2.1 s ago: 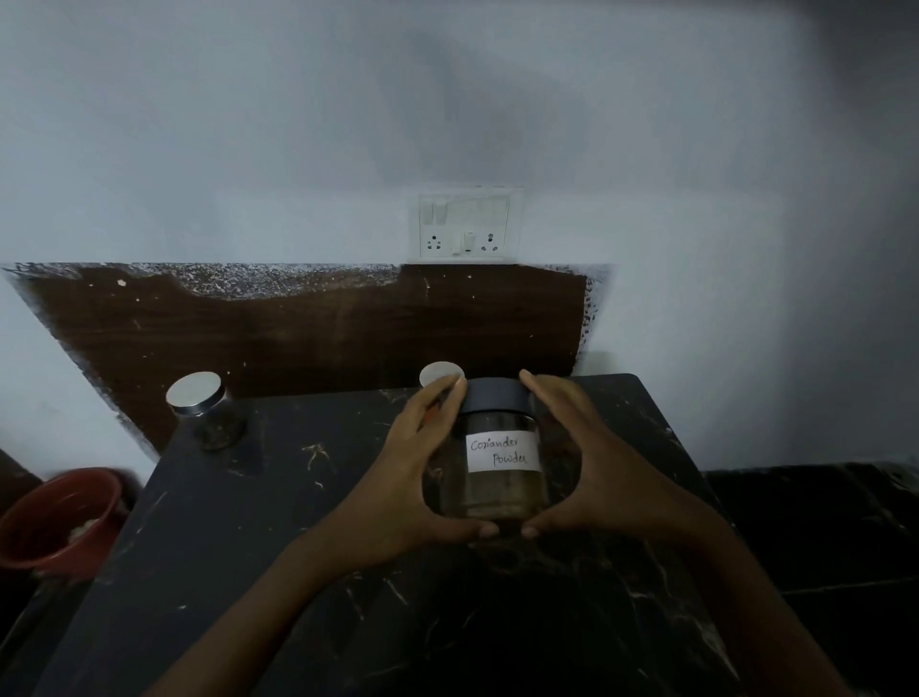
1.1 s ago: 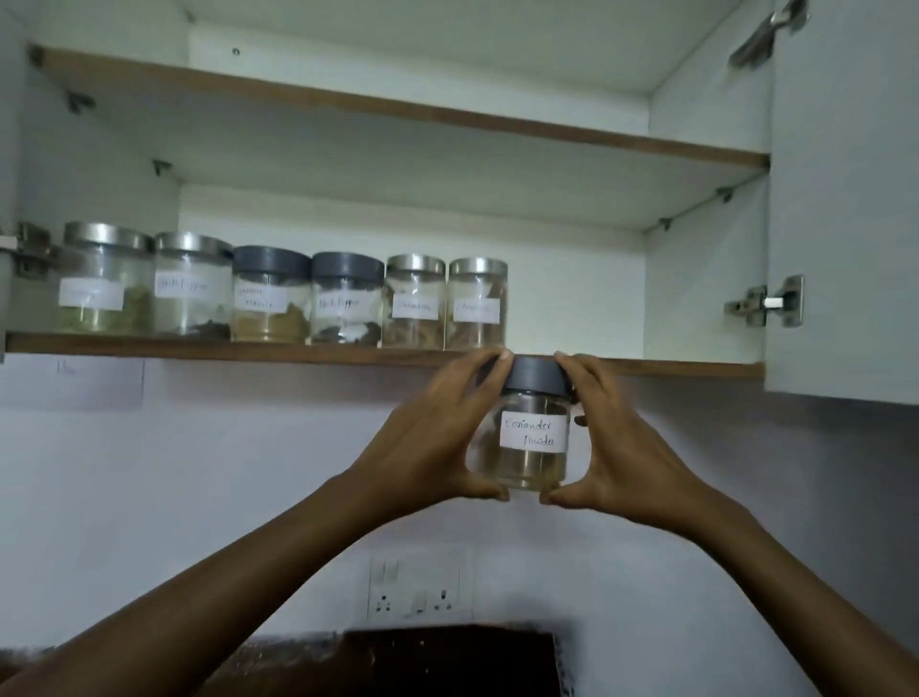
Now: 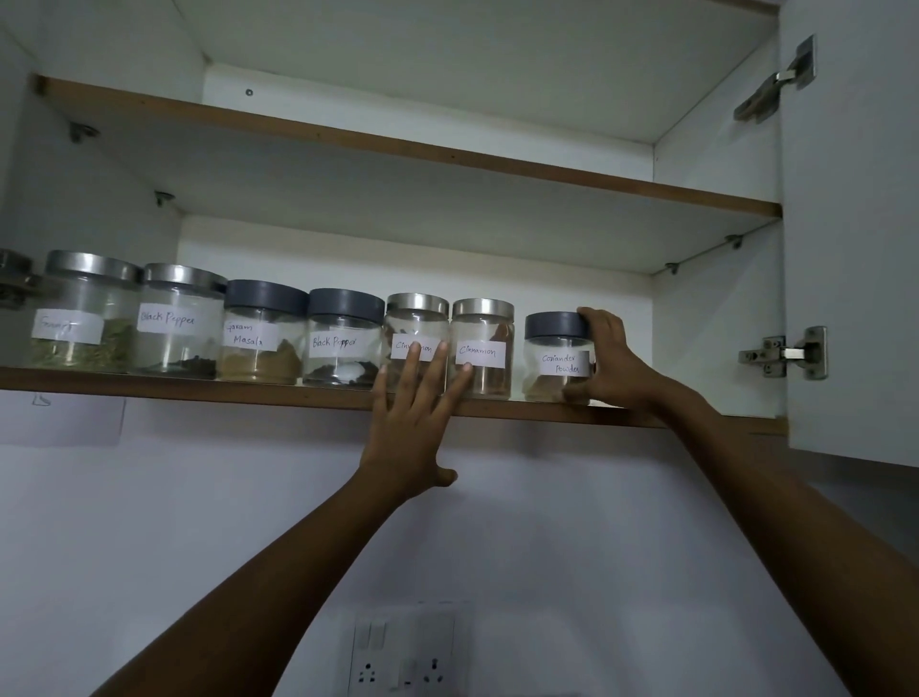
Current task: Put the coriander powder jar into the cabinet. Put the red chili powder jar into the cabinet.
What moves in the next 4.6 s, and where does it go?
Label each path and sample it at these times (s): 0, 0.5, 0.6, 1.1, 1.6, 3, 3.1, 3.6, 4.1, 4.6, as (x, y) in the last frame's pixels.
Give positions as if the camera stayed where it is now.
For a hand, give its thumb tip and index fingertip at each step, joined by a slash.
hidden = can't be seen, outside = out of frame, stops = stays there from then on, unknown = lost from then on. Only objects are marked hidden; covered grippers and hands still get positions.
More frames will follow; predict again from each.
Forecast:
left hand: (458, 477)/(464, 361) (453, 496)/(465, 395) (432, 576)/(463, 503) outside outside outside outside outside outside outside
right hand: (560, 396)/(573, 312) (566, 400)/(580, 326) (569, 426)/(568, 385) outside outside outside outside outside outside outside

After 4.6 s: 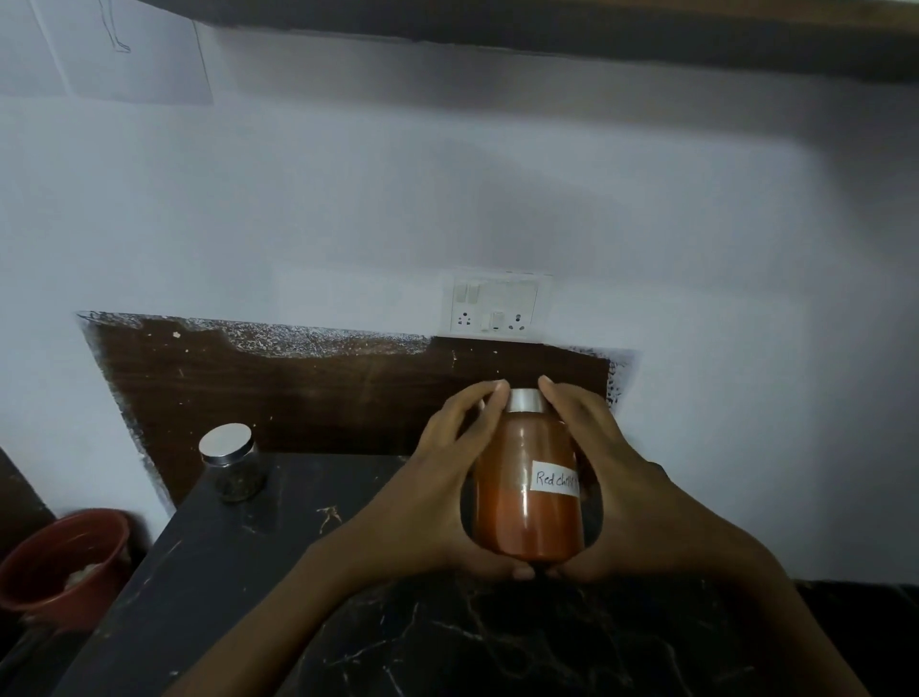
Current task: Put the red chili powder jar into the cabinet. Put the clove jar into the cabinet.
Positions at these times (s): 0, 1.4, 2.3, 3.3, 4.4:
red chili powder jar: (527, 479) outside outside hidden hidden
left hand: (536, 578)/(507, 369) (833, 180)/outside (710, 93)/outside (280, 307)/(299, 300) (208, 507)/(203, 428)
right hand: (538, 572)/(550, 381) (849, 197)/outside outside (361, 310)/(340, 245) (215, 445)/(234, 424)

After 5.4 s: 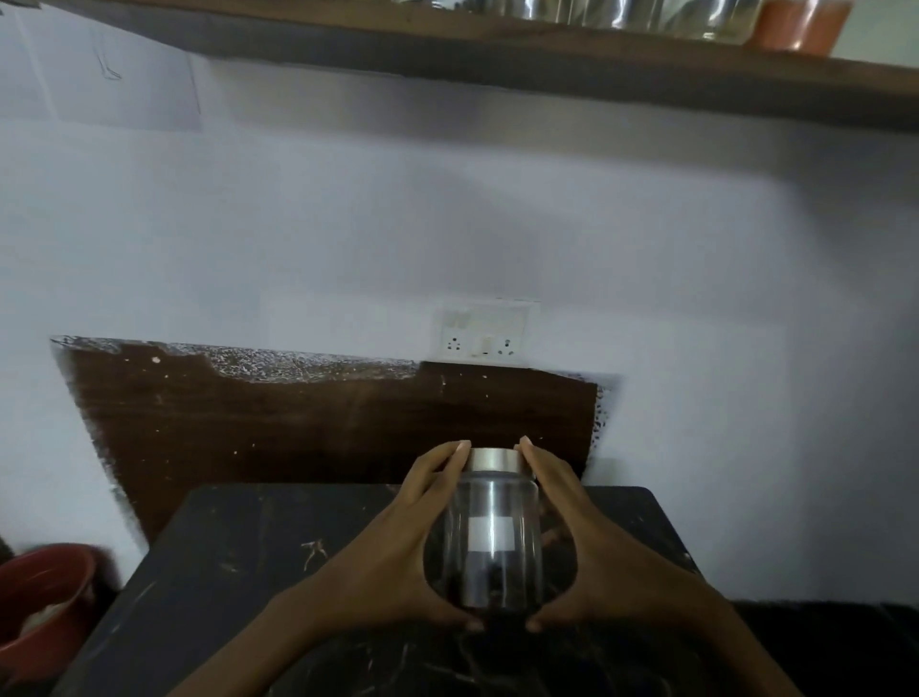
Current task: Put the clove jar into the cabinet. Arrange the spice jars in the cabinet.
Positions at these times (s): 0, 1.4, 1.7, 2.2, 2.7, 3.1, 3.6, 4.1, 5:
clove jar with steel lid: (492, 535) (621, 538) (650, 526) (743, 460) outside outside outside outside outside
left hand: (493, 628)/(466, 431) (616, 638)/(581, 421) (637, 616)/(622, 422) (741, 543)/(732, 354) (775, 139)/outside (690, 191)/(728, 32) (667, 218)/(717, 69) (611, 104)/outside outside
right hand: (516, 620)/(530, 447) (618, 642)/(637, 445) (657, 627)/(674, 425) (750, 548)/(755, 352) outside outside (890, 56)/outside (775, 5)/outside outside

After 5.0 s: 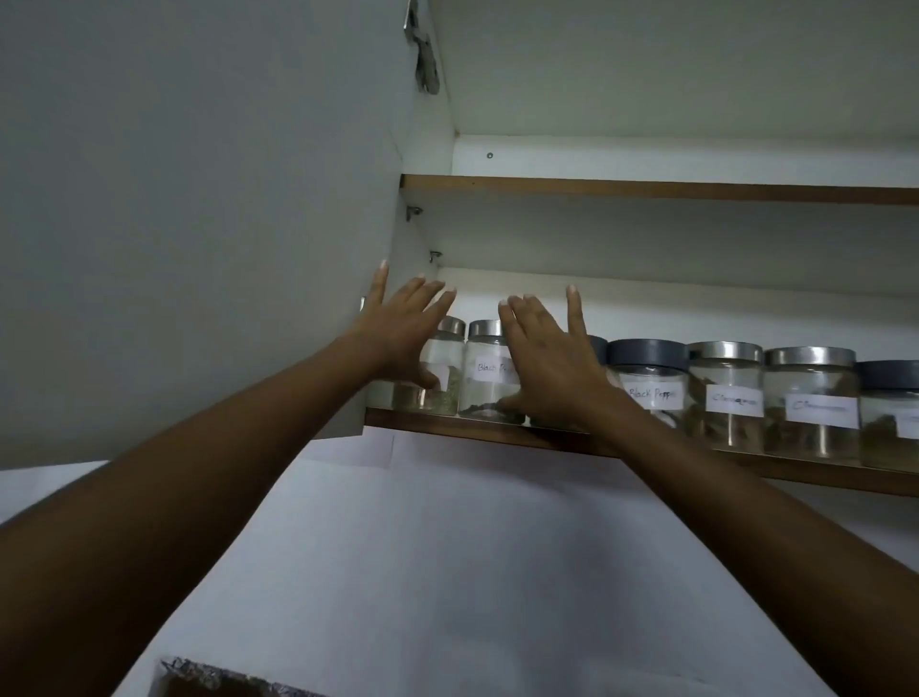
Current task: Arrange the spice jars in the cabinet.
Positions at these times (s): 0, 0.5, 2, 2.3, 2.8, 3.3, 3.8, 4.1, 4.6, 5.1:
fennel jar with steel lid: (435, 366) (434, 373) (449, 384) (447, 388) (447, 369) stops
black pepper jar with steel lid: (490, 371) (492, 376) (484, 385) (479, 389) (487, 394) stops
garam masala jar with grey lid: (597, 354) (597, 354) (597, 354) (597, 354) (597, 354) (597, 354) (571, 385) (572, 384) (561, 389) (546, 393)
black pepper jar with grey lid: (649, 384) (649, 384) (649, 384) (649, 384) (649, 384) (649, 384) (642, 390) (638, 389) (616, 391) (594, 394)
left hand: (440, 379)/(450, 284) (434, 384)/(450, 310) (445, 377)/(456, 331) (445, 387)/(456, 321) (453, 375)/(458, 316) (507, 352)/(512, 315) (570, 400)/(574, 336) (560, 398)/(570, 338) (551, 398)/(561, 344) (538, 401)/(547, 353)
right hand: (491, 397)/(501, 296) (490, 398)/(484, 326) (481, 379)/(472, 339) (474, 375)/(470, 336) (455, 335)/(449, 307) (528, 317)/(529, 305) (641, 364)/(656, 357) (658, 412)/(650, 355) (628, 416)/(625, 361) (603, 412)/(596, 362)

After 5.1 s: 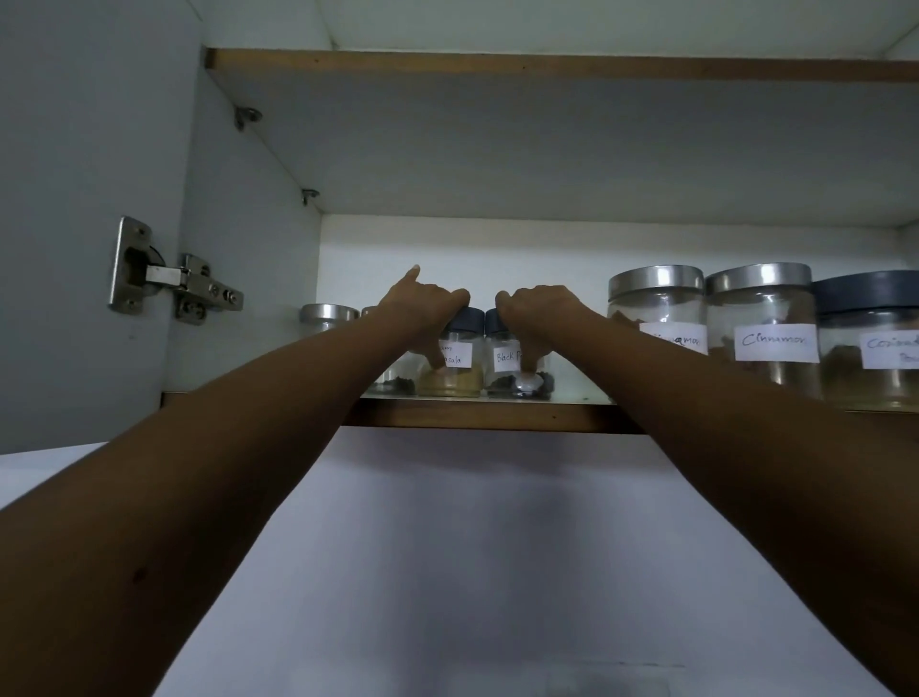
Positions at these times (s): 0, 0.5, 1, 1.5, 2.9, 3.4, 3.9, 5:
black pepper jar with grey lid: (517, 355) (511, 360) (513, 362) (559, 346) stops
cinnamon jar with steel lid: (659, 316) (659, 316) (659, 316) (659, 316) (668, 337) (621, 346) (595, 352) (581, 358)
cinnamon jar with steel lid: (764, 331) (764, 331) (764, 331) (764, 331) (749, 339) (695, 346) (658, 353) (640, 361)
left hand: (446, 368)/(455, 307) (449, 367)/(459, 311) (451, 368)/(457, 312) (467, 327)/(463, 308) (667, 355)/(664, 268) (617, 360)/(622, 283) (588, 368)/(593, 304) (579, 369)/(588, 298)
right hand: (523, 373)/(513, 314) (510, 372)/(500, 319) (514, 370)/(502, 320) (509, 314)/(514, 312) (776, 371)/(738, 269) (712, 364)/(687, 284) (665, 354)/(648, 295) (648, 380)/(622, 310)

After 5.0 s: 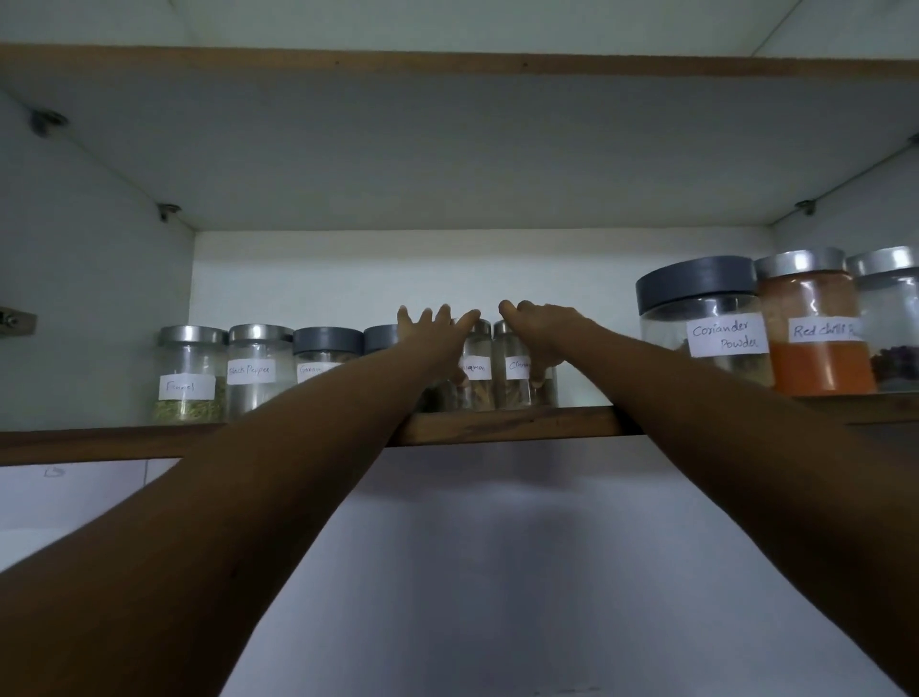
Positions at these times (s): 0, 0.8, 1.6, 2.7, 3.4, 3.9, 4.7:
coriander powder jar with grey lid: (707, 320) (707, 320) (720, 329) (635, 349) (604, 358) stops
red chili powder jar: (814, 323) (814, 323) (820, 322) (715, 343) (670, 354) (661, 359) (655, 359)
cinnamon jar with steel lid: (467, 368) (478, 336) stops
cinnamon jar with steel lid: (523, 366) (572, 364) stops
left hand: (466, 379)/(474, 305) (530, 270)/(510, 265) (740, 363)/(689, 280) (637, 382)/(616, 305) (601, 380)/(588, 323) (595, 377)/(584, 326) (594, 381)/(585, 311)
right hand: (534, 386)/(507, 316) (589, 226)/(608, 221) (834, 356)/(797, 259) (725, 378)/(700, 280) (680, 386)/(653, 306) (674, 370)/(637, 304) (649, 368)/(630, 310)

